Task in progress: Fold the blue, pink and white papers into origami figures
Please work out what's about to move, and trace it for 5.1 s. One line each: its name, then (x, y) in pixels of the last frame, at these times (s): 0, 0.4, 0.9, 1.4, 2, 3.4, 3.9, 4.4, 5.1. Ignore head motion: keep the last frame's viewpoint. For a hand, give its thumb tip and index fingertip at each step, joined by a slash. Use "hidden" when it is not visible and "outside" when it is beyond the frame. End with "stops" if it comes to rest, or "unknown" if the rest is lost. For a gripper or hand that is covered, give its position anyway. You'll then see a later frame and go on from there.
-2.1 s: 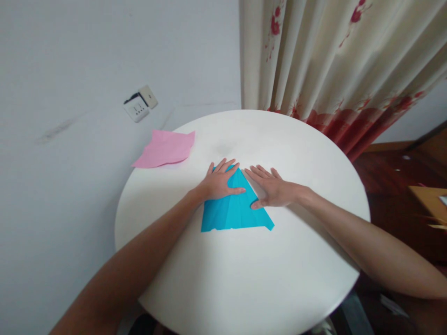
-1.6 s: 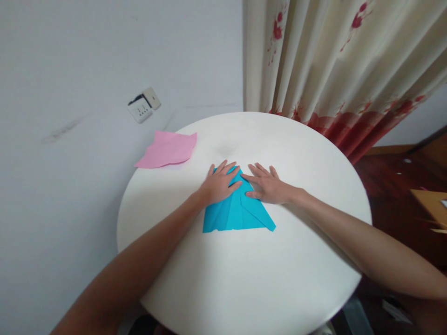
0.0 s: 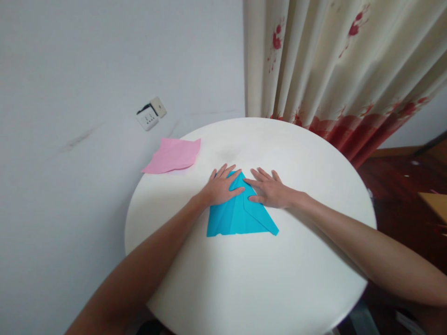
left hand: (243, 189)/(242, 170) (244, 189)/(244, 174) (244, 189)/(243, 173) (244, 192)/(246, 190) (244, 192)/(246, 190) (243, 192)/(247, 189) (243, 193)/(247, 189) (245, 187)/(247, 186) (244, 184)/(245, 170)

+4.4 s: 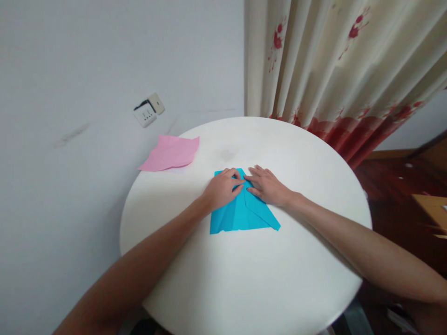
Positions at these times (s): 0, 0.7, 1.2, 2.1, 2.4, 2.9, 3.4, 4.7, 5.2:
left hand: (243, 186)/(245, 185) (242, 183)/(243, 169) (242, 183)/(243, 170) unknown

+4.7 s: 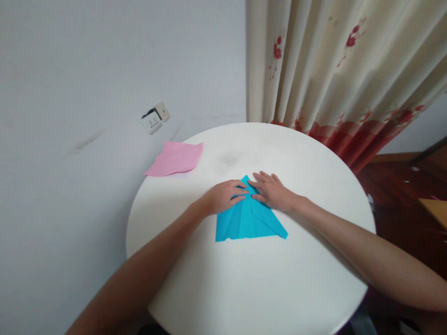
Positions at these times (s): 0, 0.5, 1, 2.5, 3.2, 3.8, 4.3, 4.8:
left hand: (244, 198)/(250, 195) (242, 202)/(252, 201) (243, 202)/(251, 203) (243, 187)/(248, 178) (236, 182)/(238, 179) (246, 195)/(243, 178) (248, 196)/(244, 177) (248, 201)/(248, 183)

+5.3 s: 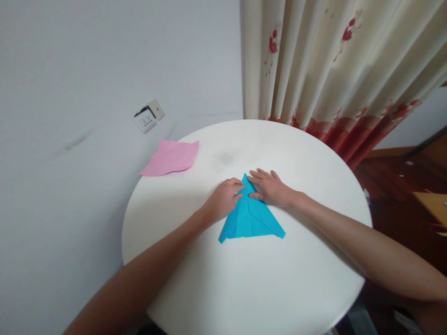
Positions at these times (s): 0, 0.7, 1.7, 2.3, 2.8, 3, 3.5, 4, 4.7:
blue origami paper: (249, 214) (249, 215) (249, 216) (249, 216) (249, 216) (249, 217) (249, 217) (250, 216) (258, 218)
left hand: (244, 193)/(248, 190) (247, 219)/(247, 181) (247, 205)/(250, 181) (244, 225)/(252, 193) (243, 218)/(252, 194) (241, 224)/(251, 194) (234, 247)/(246, 193) (244, 197)/(248, 180) (246, 202)/(252, 188)

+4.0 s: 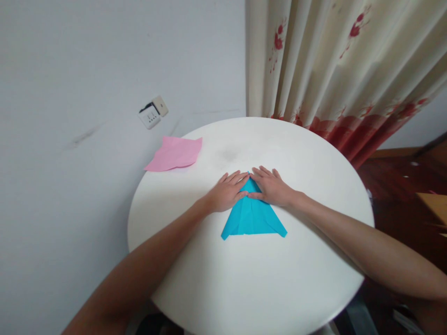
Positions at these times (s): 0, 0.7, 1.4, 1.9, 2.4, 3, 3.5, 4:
blue origami paper: (252, 212) (259, 213) (260, 214) (259, 214) (258, 214) (258, 215) (258, 215) (272, 215)
left hand: (247, 193)/(250, 177) (248, 198)/(254, 185) (249, 199)/(255, 186) unknown
right hand: (247, 196)/(247, 174) (251, 198)/(247, 175) (265, 167)/(260, 168) (266, 166)/(261, 169) (268, 166)/(261, 170) (266, 166)/(261, 169) (268, 167)/(259, 170) (258, 177)/(259, 179)

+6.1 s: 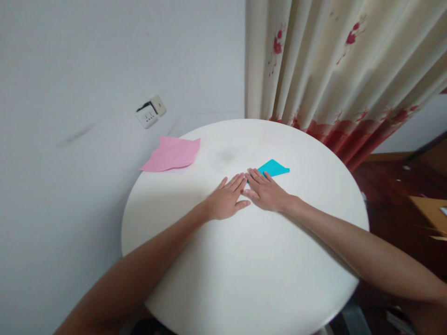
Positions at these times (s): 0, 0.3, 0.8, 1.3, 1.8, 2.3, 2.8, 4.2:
left hand: (249, 202)/(247, 180) (249, 202)/(248, 181) (250, 200)/(248, 182) (229, 194)/(224, 188) (249, 197)/(247, 179) (247, 197)/(246, 179) (240, 192)/(241, 178) (239, 179)/(241, 183)
right hand: (243, 191)/(245, 174) (253, 184)/(262, 167) (248, 183)/(248, 169) (245, 188)/(247, 172) (244, 186)/(246, 170) (273, 163)/(286, 154) (248, 185)/(247, 170) (255, 173)/(248, 171)

